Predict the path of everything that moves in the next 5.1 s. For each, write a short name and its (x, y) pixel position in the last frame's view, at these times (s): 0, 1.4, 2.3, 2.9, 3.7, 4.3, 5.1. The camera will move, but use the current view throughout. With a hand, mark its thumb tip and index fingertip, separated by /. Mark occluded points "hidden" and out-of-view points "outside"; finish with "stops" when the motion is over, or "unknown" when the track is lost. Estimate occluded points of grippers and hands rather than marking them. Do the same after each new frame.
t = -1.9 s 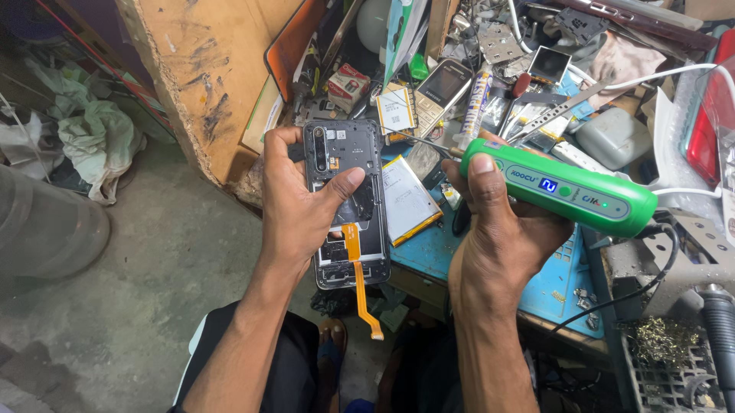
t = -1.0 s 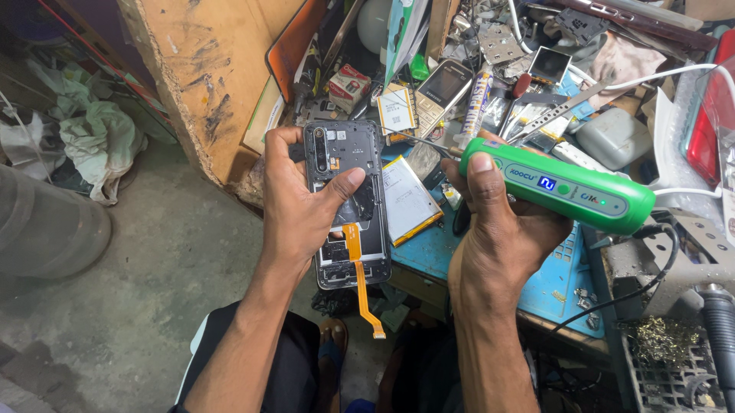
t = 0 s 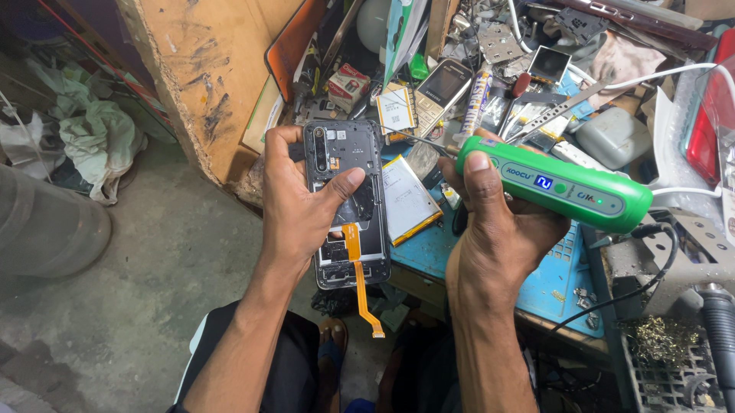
opened black smartphone with orange flex cable: (348, 203) (347, 202) (348, 204) (348, 206) (348, 210) (344, 210) (357, 186)
green electric glue remover tool: (548, 185) (551, 180) (524, 175) (555, 179) (532, 178) (527, 176) (527, 183)
left hand: (363, 167)/(318, 139) (355, 162)/(305, 116) (337, 151)/(334, 161) (330, 144)/(332, 162) (329, 149)/(336, 162) (270, 150)/(285, 160) (352, 163)/(323, 110)
right hand: (478, 159)/(514, 143) (480, 160)/(500, 145) (456, 165)/(472, 154) (488, 163)/(503, 147) (460, 167)/(480, 156) (453, 166)/(472, 150) (453, 169)/(491, 148)

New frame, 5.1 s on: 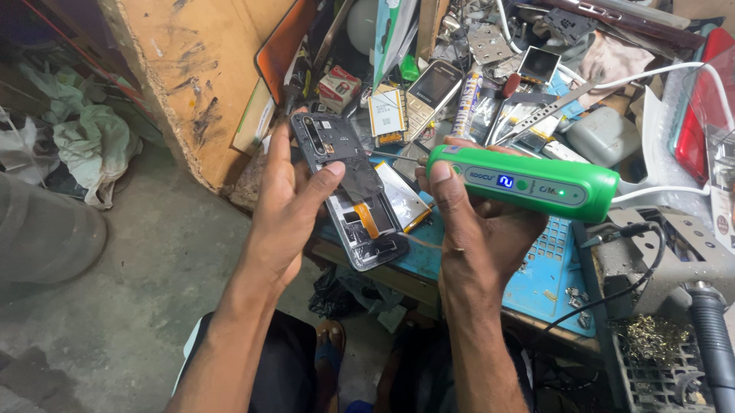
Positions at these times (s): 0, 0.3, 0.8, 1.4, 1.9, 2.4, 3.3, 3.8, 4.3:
opened black smartphone with orange flex cable: (348, 188) (351, 187) (322, 149) (314, 153) (300, 150) stops
green electric glue remover tool: (514, 184) (522, 187) (540, 192) stops
left hand: (341, 166)/(313, 113) (359, 188)/(339, 131) (333, 160)/(280, 108) (330, 161)/(272, 121) (316, 162)/(259, 133) stops
right hand: (441, 170)/(479, 149) (450, 174)/(495, 152) (467, 176)/(506, 149) (468, 173)/(501, 152) (465, 173)/(500, 153) (470, 174)/(500, 154) (470, 174)/(494, 154) stops

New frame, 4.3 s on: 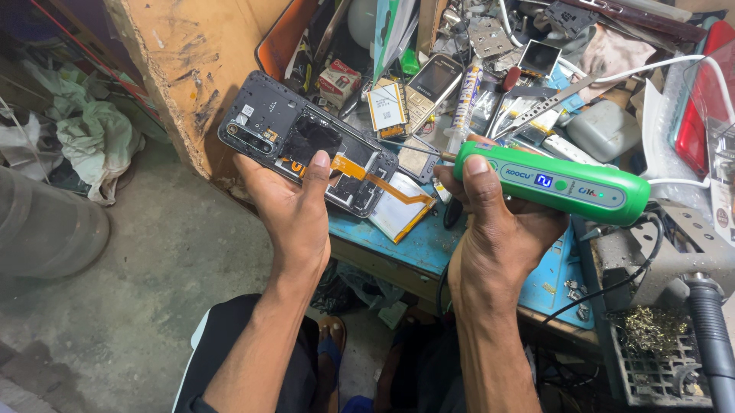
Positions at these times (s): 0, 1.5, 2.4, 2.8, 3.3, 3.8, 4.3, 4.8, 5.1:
left hand: (326, 156)/(270, 125) (328, 158)/(278, 127) (332, 156)/(280, 121) (333, 154)/(283, 122) (335, 156)/(281, 119) (334, 155)/(283, 121) (336, 154)/(281, 117) stops

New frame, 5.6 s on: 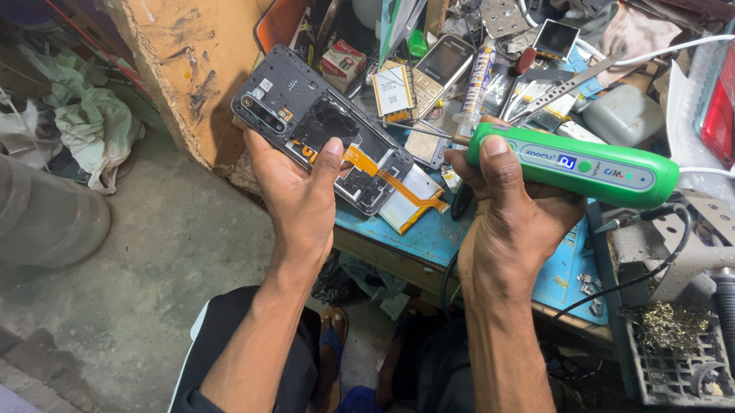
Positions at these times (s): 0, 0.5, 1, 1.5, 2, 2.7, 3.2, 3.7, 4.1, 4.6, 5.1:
opened black smartphone with orange flex cable: (323, 130) (325, 132) (327, 134) (330, 137) (334, 139) (334, 140) (337, 142) (340, 144) stops
left hand: (341, 143)/(285, 100) (341, 147)/(291, 104) (342, 147)/(295, 106) (345, 146)/(299, 103) (349, 147)/(302, 105) (350, 147)/(302, 103) (352, 148)/(307, 105) (353, 153)/(309, 103) (354, 154)/(308, 99) stops

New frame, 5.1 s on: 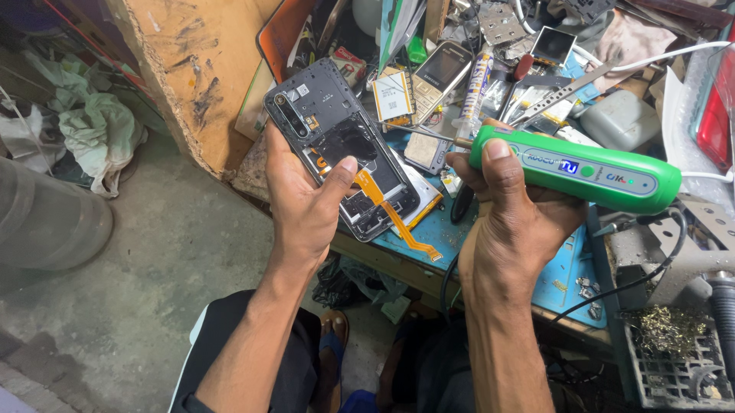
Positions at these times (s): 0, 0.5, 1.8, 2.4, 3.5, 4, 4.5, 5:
opened black smartphone with orange flex cable: (342, 150) (341, 151) (337, 147) (339, 156) (359, 179) (357, 178) (324, 145) (325, 142)
green electric glue remover tool: (571, 169) (571, 169) (579, 172) (575, 170) (483, 142) (500, 142) (565, 157) (545, 155)
left hand: (354, 160)/(311, 100) (355, 159)/(312, 98) (350, 157)/(306, 99) (347, 168)/(305, 98) (368, 185)/(314, 72) (361, 184)/(314, 75) (330, 148)/(294, 110) (332, 152)/(274, 107)
right hand: (496, 146)/(516, 131) (496, 147)/(517, 133) (503, 152)/(534, 137) (497, 153)/(547, 125) (398, 172)/(455, 129) (425, 171)/(468, 133) (584, 154)/(528, 155) (484, 148)/(475, 132)

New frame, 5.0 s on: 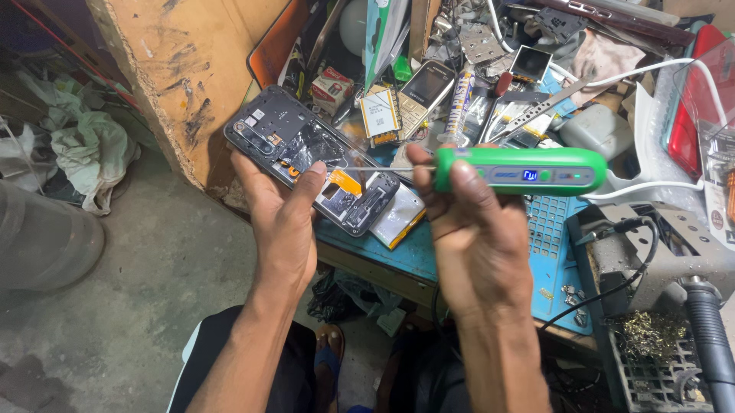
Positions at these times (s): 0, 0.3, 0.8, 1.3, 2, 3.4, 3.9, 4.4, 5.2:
opened black smartphone with orange flex cable: (312, 159) (300, 162) (305, 158) (302, 158) (296, 155) (279, 147) (283, 147) (298, 168) (298, 167)
green electric glue remover tool: (520, 172) (476, 178) (558, 182) (572, 188) (566, 186) (558, 198) (537, 203) (533, 201) (547, 205)
left hand: (320, 170)/(263, 127) (313, 167)/(268, 132) (316, 169)/(262, 132) (308, 167)/(259, 135) (307, 171)/(237, 133) (292, 160)/(275, 136) (297, 164)/(281, 145) (321, 177)/(298, 151) (322, 180)/(299, 152)
right hand: (462, 166)/(455, 150) (400, 186)/(431, 152) (476, 173)/(517, 144) (491, 176)/(537, 147) (483, 172)/(519, 150) (470, 183)/(539, 166) (454, 176)/(515, 171) (449, 179)/(512, 167) (459, 173)/(519, 168)

